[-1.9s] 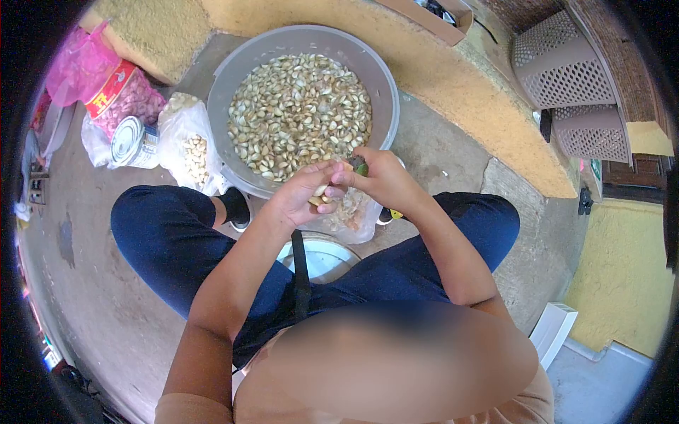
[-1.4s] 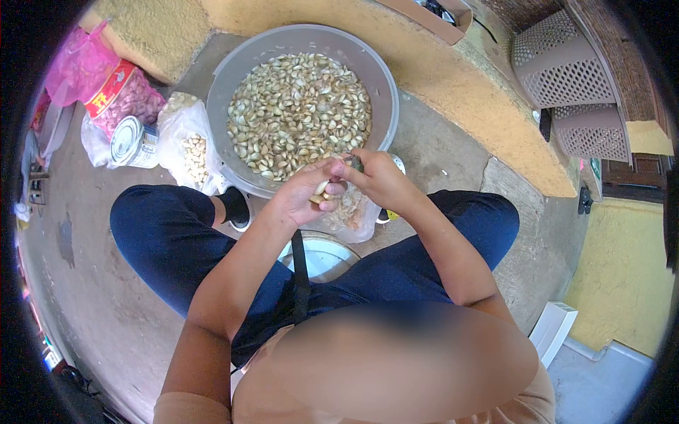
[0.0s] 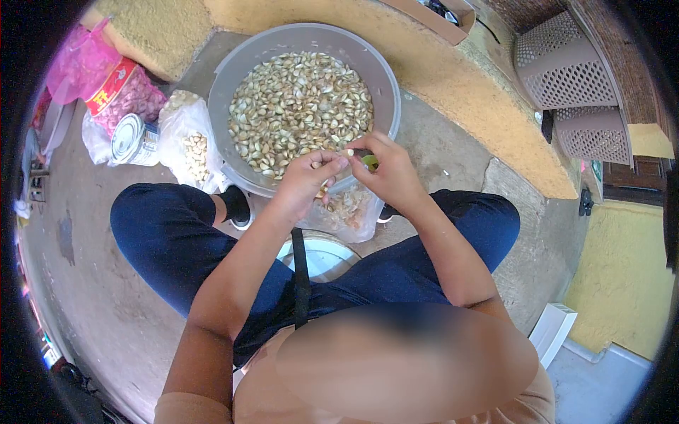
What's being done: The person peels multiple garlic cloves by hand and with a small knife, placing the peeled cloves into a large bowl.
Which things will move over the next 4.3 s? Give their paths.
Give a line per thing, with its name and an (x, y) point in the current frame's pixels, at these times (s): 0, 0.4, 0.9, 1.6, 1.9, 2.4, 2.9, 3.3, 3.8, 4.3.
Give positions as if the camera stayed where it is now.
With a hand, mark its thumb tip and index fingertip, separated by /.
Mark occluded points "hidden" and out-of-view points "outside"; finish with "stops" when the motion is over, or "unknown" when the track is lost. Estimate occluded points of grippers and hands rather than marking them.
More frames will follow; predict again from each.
small knife with green and yellow handle: (370, 163) (369, 161) (381, 170) (379, 172) (381, 178) (375, 173) (383, 182) (379, 180) (397, 185) (411, 172)
garlic clove: (349, 154) (339, 158) (345, 157) (344, 161) (347, 166) (344, 159) (345, 163) (348, 164) (368, 165) (382, 148)
handful of garlic cloves: (321, 189) (321, 191) (317, 186) (316, 187) (316, 189) (319, 167) (317, 189) (315, 191) (312, 189) hidden
left hand: (341, 159)/(341, 164) (337, 163)/(335, 165) (333, 157)/(336, 158) (336, 160)/(335, 163) (339, 168)/(340, 167) (338, 165)/(339, 165) (337, 161)/(341, 163) (339, 165)/(343, 166) (333, 164)/(337, 166) (351, 207)/(357, 204)
right hand: (355, 160)/(355, 147) (348, 160)/(352, 158) (355, 159)/(354, 156) (351, 161)/(353, 159) (354, 162)/(352, 162) (346, 167)/(353, 163) (355, 164)/(349, 155) (351, 175)/(348, 161) (373, 173)/(363, 162) (385, 155)/(379, 148)

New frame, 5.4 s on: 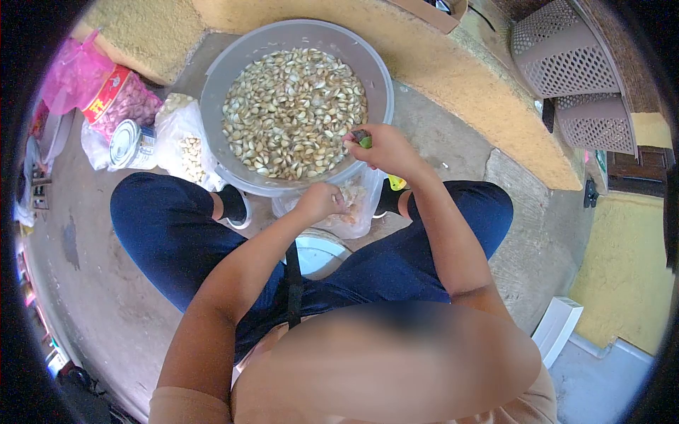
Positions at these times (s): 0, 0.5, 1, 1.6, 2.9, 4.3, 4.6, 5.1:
small knife with green and yellow handle: (368, 144) (368, 141) (332, 151) (296, 145) (358, 203) (337, 209) (337, 208) (331, 201)
handful of garlic cloves: hidden hidden (323, 227) (287, 216) (301, 221) (292, 226) (298, 226) (307, 223)
left hand: (345, 212)/(340, 204) (344, 208)/(343, 206) (342, 218)/(348, 216) (289, 199)/(313, 192) (315, 189)/(322, 194) (305, 198)/(316, 196) (307, 195)/(318, 198) (309, 187)/(315, 187)
right hand: (352, 149)/(350, 139) (354, 147)/(354, 139) (329, 158)/(337, 158) (269, 141)/(277, 126) (342, 202)/(344, 193) (311, 224)/(336, 207) (316, 219)/(334, 203) (314, 212)/(334, 199)

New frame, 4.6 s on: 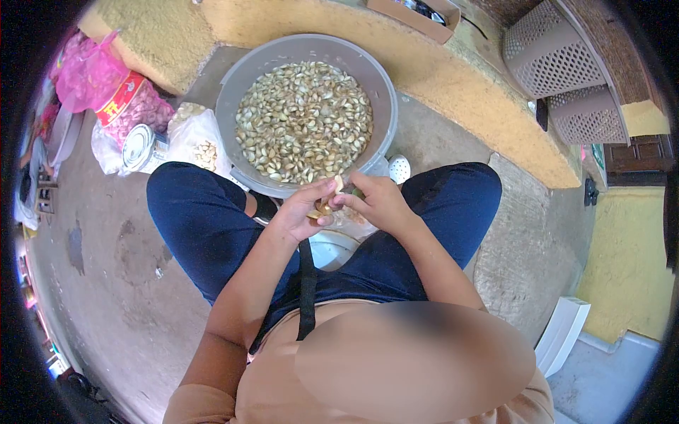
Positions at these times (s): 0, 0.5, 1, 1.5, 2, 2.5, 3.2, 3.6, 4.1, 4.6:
small knife with green and yellow handle: (355, 192) (350, 187) (363, 186) (365, 187) (366, 189) (373, 196) (366, 188) stops
handful of garlic cloves: (320, 209) (328, 208) (328, 209) (326, 207) (322, 189) (315, 185) (319, 186) (322, 190) (318, 184) (318, 185)
garlic clove: (337, 183) (338, 175) (346, 186) (346, 182) (347, 184) (352, 187) (344, 184) stops
left hand: (329, 180)/(338, 183) (330, 174)/(334, 175) (337, 177)/(345, 178) (336, 175)/(336, 182) (344, 192)/(340, 191) (333, 185)/(331, 187) (338, 186)/(335, 181) (336, 184)/(332, 181) stops
right hand: (337, 202)/(353, 188) (335, 196)/(351, 186) (347, 192)/(345, 173) (346, 195)/(348, 173) (350, 198)/(350, 173) (358, 201)/(346, 181) (346, 196)/(349, 178) (347, 191)/(354, 183) (348, 187)/(349, 180) (348, 189)/(348, 180)

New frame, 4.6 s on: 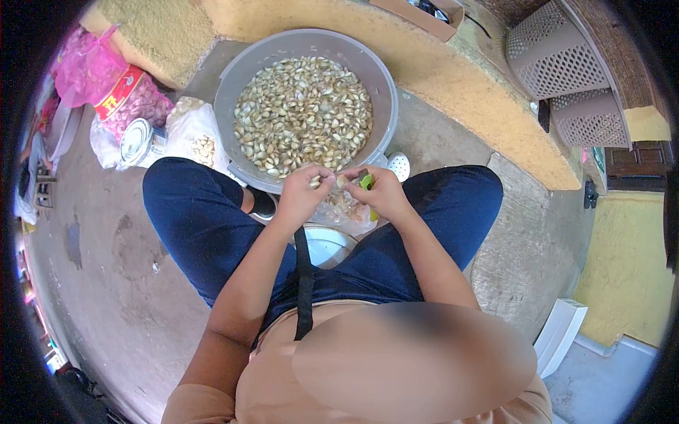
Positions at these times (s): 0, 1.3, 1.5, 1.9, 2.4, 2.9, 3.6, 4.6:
handful of garlic cloves: (315, 182) (314, 181) (317, 182) (318, 185) (318, 184) (314, 181) (317, 199) (314, 183)
right hand: (345, 186)/(346, 177) (346, 186)/(345, 179) (348, 184)/(344, 178) (346, 189)/(345, 177) (345, 190)/(345, 183) (342, 181)/(346, 178) (356, 172)/(349, 171) (346, 183)/(345, 174)

